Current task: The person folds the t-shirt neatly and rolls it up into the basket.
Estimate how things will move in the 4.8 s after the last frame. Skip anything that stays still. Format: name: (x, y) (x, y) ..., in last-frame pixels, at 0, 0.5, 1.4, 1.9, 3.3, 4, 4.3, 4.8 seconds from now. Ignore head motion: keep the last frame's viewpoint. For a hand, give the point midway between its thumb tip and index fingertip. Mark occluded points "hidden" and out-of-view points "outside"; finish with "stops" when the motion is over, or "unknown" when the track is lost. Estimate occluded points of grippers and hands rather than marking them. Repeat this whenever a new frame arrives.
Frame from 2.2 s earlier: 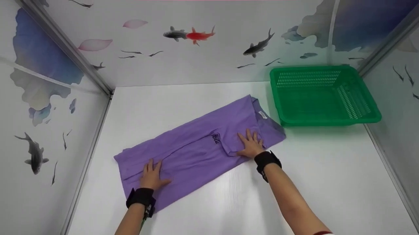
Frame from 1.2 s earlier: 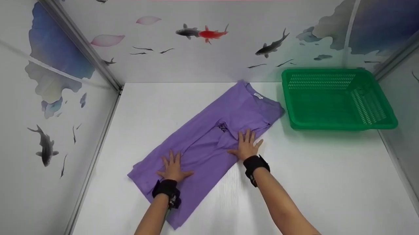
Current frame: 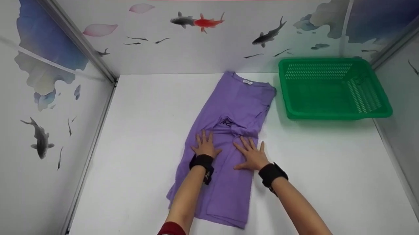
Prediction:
purple t-shirt: (227, 145) (245, 143) (249, 146) (248, 147) (250, 150) (249, 140) stops
left hand: (221, 141) (228, 141) (234, 179) (227, 217) (224, 210) (221, 179) (225, 170) (222, 169)
right hand: (238, 155) (269, 153) (281, 181) (286, 214) (296, 213) (291, 179) (288, 172) (288, 168)

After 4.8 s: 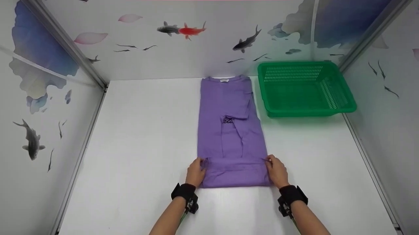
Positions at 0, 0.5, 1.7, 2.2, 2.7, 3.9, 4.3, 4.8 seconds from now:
purple t-shirt: (232, 134) (231, 134) (231, 141) (231, 135) (231, 133) (230, 133) (231, 136) (230, 147)
left hand: (208, 165) (206, 178) (208, 192) (207, 167) (206, 153) (206, 168) (205, 173) (206, 184)
right hand: (269, 161) (273, 181) (272, 191) (273, 166) (269, 152) (265, 166) (267, 171) (271, 179)

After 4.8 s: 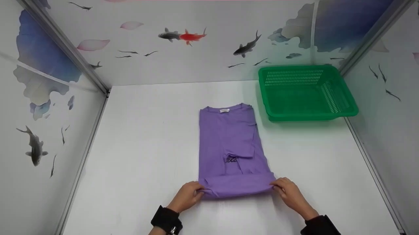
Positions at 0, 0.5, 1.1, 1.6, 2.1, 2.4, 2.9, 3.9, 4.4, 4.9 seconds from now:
purple t-shirt: (232, 152) (231, 144) (231, 143) (231, 143) (231, 155) (231, 150) (231, 148) (231, 147) (230, 166) (230, 158)
left hand: (208, 189) (207, 156) (208, 156) (207, 173) (204, 174) (205, 150) (206, 145) (206, 160) (202, 168) (203, 147)
right hand: (273, 184) (268, 153) (265, 153) (265, 169) (268, 177) (267, 151) (264, 148) (263, 162) (266, 175) (263, 145)

